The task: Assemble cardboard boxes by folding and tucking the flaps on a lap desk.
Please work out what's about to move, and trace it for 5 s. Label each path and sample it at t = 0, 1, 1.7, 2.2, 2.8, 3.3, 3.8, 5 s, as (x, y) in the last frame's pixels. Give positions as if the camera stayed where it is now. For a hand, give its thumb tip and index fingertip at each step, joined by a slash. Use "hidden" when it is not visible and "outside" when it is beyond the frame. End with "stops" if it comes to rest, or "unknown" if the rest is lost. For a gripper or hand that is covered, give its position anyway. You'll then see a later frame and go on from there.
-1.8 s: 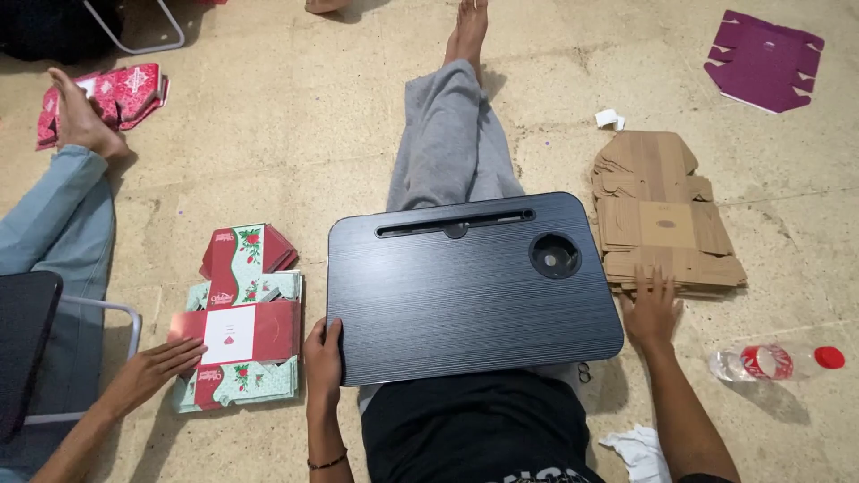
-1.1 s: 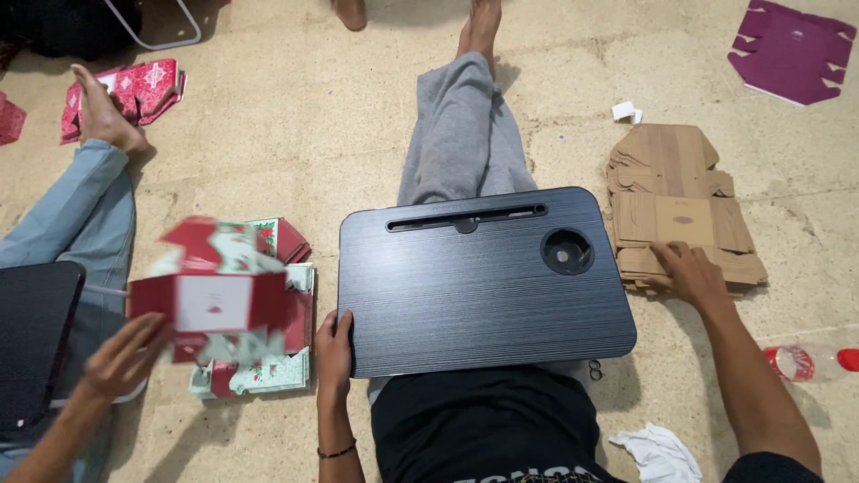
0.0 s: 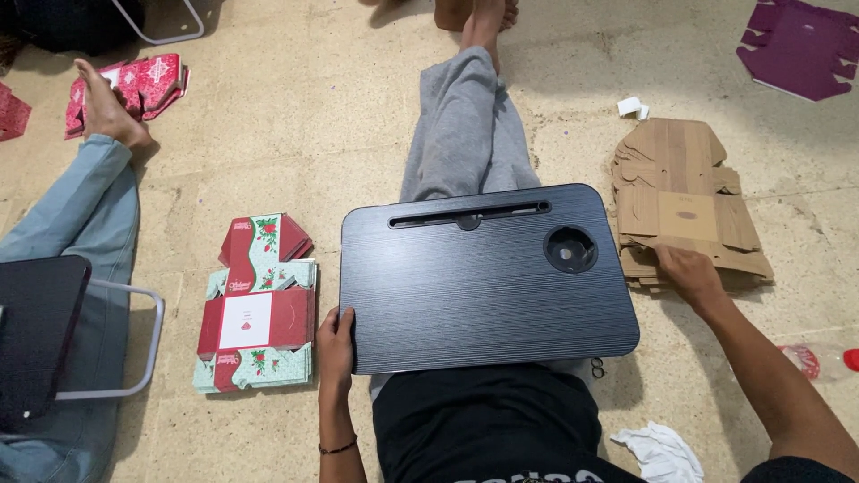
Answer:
wood-grain brown cardboard box blank: (686, 201) hidden (683, 221) (818, 116) (637, 175) (479, 277) (467, 273) (469, 274)
left hand: (349, 308)/(357, 304) (350, 310)/(358, 305) (350, 309)/(357, 305) (348, 312)/(356, 306) (386, 286)/(383, 270) (371, 318)/(358, 303) (363, 295)/(339, 288) (346, 297)/(337, 293)

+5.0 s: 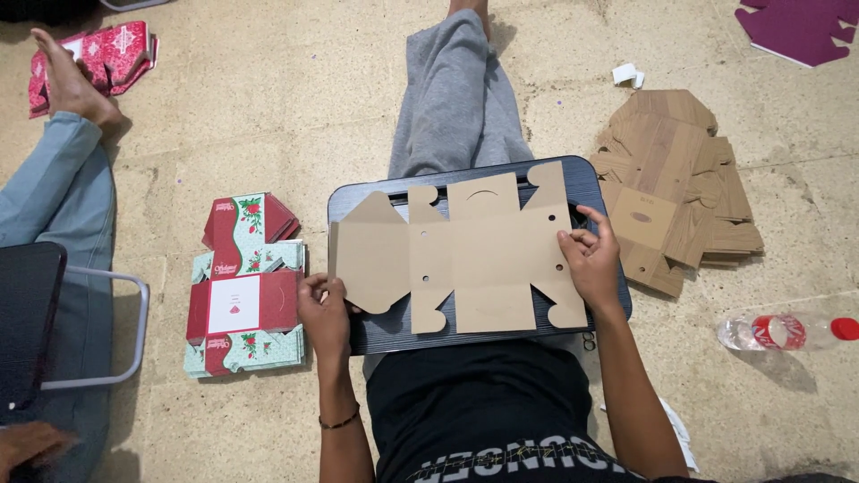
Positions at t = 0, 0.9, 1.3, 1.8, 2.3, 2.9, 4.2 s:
wood-grain brown cardboard box blank: (459, 255) (504, 226) (498, 226) (478, 239) (475, 244) (468, 255) (468, 263)
left hand: (333, 281)/(324, 277) (443, 316)/(437, 294) (463, 314)/(481, 296) (463, 321)/(469, 321) (449, 303)/(449, 310) (479, 310)/(476, 274) (466, 347)/(465, 279)
right hand: (565, 233)/(580, 207) (492, 319)/(486, 314) (487, 326)/(486, 311) (499, 322)/(499, 320) (503, 300)/(503, 302) (487, 279)/(493, 263) (489, 343)/(484, 270)

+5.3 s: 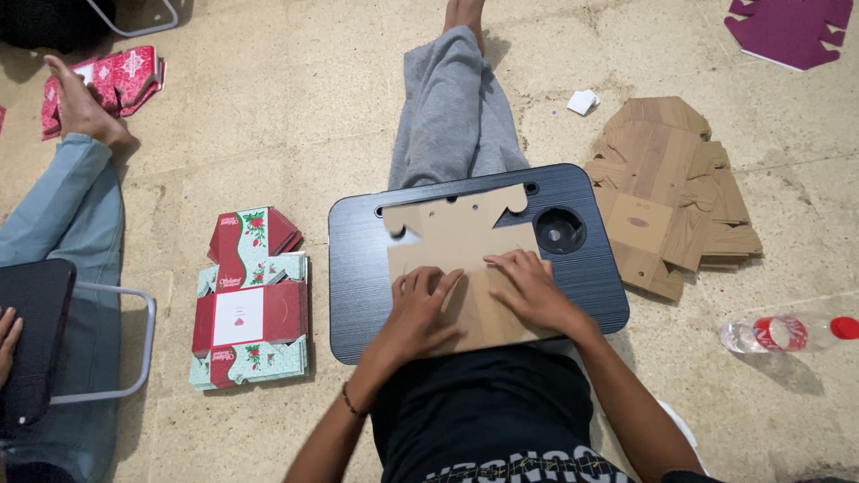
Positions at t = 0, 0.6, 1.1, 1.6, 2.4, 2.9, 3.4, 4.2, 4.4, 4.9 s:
wood-grain brown cardboard box blank: (466, 271) (461, 254) (471, 261) (453, 270) (435, 298) (434, 286) (438, 292) (443, 296) (452, 273) (416, 265)
left hand: (461, 331)/(460, 271) (440, 322)/(436, 298) (412, 301)/(371, 288) (400, 300)/(422, 310) (381, 328)/(414, 293) (384, 336)/(406, 294) (381, 321)/(412, 292) (414, 342)/(390, 302) (427, 313)/(396, 296) (388, 295)/(313, 285)
right hand: (488, 298)/(485, 265) (513, 309)/(497, 308) (513, 264)/(503, 273) (477, 289)/(478, 311) (482, 286)/(470, 302) (461, 286)/(461, 286) (449, 327)/(446, 304) (499, 299)/(483, 281) (509, 270)/(504, 263) (445, 371)/(446, 375)

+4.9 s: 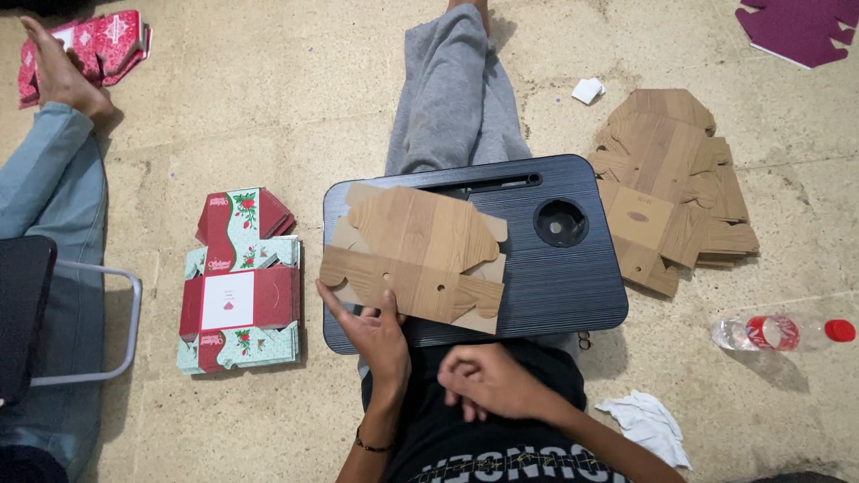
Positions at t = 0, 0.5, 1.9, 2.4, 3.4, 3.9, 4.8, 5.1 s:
wood-grain brown cardboard box blank: (416, 258) (450, 241) (438, 269) (444, 278) (433, 285) (449, 295) (455, 300) (458, 302)
left hand: (387, 288)/(310, 276) (406, 300)/(409, 308) (385, 270)/(361, 269) (360, 285)/(377, 267) (366, 287)/(400, 268) (417, 293)/(415, 264) (428, 294)/(426, 264) (435, 294)/(427, 260)
right hand: (444, 365)/(445, 369) (459, 292)/(456, 329) (439, 329)/(445, 316) (536, 239)/(503, 228) (486, 271)/(486, 301) (483, 273)/(495, 307) (487, 247)/(488, 277) (487, 250)/(489, 278)

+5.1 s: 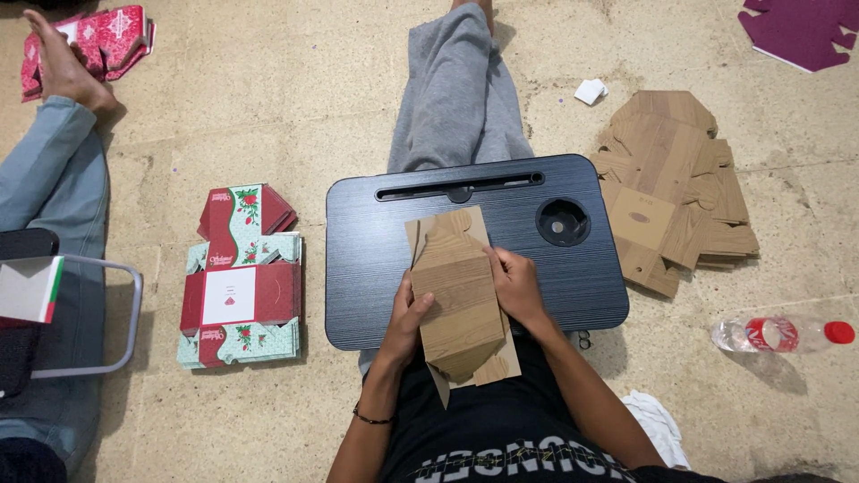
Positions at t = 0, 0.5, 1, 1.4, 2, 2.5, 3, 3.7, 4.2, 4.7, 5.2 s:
wood-grain brown cardboard box blank: (460, 301) (449, 291) (451, 284) (428, 278) (443, 277) (438, 267) stops
left hand: (438, 292)/(429, 258) (393, 289)/(360, 255) (390, 301)/(383, 274) (324, 305)/(305, 286) (340, 284)/(311, 269) (524, 218)/(525, 205) (515, 219)/(516, 215) (509, 216)/(502, 220) (513, 217)/(505, 221) stops
right hand: (490, 249)/(491, 277) (499, 249)/(502, 229) (463, 273)/(491, 235) (528, 259)/(526, 223) (531, 228)/(514, 234) (524, 221)/(522, 209) (526, 209)/(533, 228) (527, 207)/(538, 230) (524, 207)/(539, 231) (525, 211)/(530, 225) (722, 328)/(782, 373)

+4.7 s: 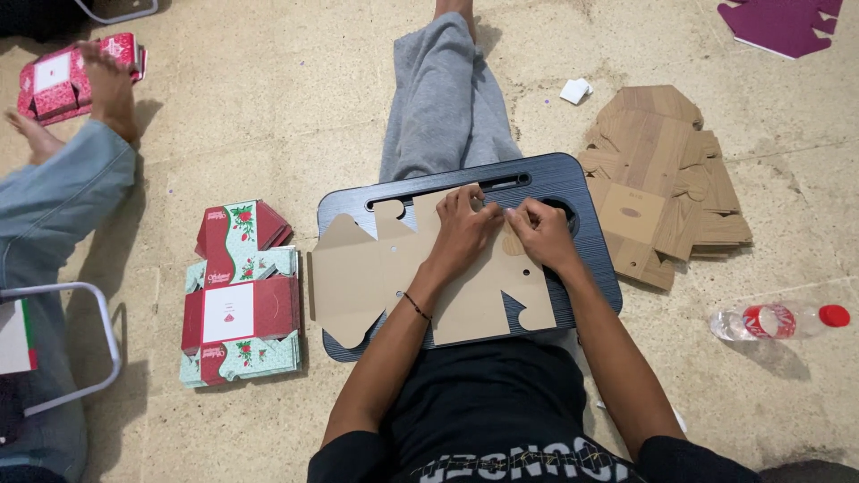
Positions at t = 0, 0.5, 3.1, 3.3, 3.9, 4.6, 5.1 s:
clear plastic bottle with red cap: (778, 321) (778, 321) hidden (830, 434) (833, 444) (833, 444) hidden
right hand: (509, 208)/(516, 221) (715, 313)/(777, 354) unknown

